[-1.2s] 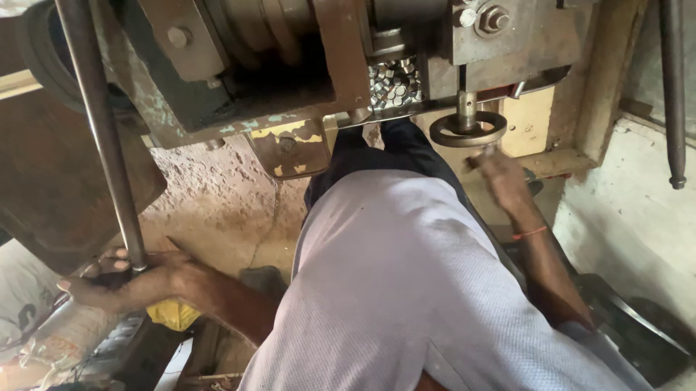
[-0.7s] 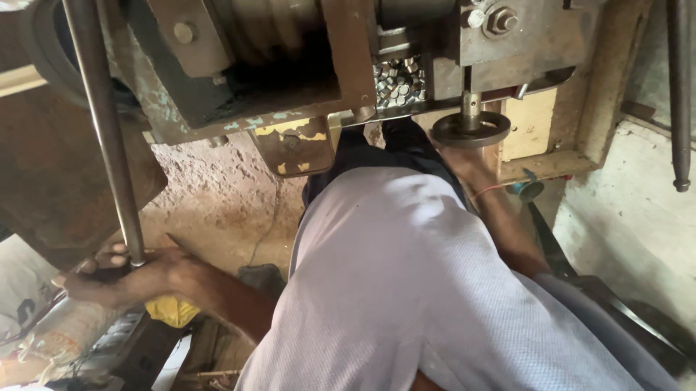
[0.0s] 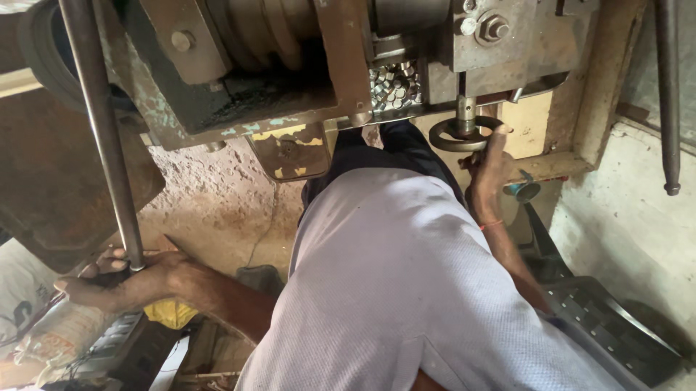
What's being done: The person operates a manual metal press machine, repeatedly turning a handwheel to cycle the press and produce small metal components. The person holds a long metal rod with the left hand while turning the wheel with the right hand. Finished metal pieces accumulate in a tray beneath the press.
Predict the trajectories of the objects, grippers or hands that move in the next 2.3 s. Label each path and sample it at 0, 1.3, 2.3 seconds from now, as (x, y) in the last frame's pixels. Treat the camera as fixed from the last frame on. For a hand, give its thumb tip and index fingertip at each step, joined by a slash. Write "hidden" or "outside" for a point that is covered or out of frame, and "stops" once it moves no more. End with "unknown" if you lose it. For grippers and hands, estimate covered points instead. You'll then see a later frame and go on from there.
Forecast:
long metal lever rod: (104, 135) (108, 134) (263, 152)
dark metal handwheel: (467, 134) (464, 131) (495, 204)
left hand: (62, 289)/(90, 276) (78, 288)/(92, 274) (224, 211)/(229, 203)
right hand: (506, 133)/(479, 159) (442, 139)/(444, 142) (506, 221)/(493, 218)

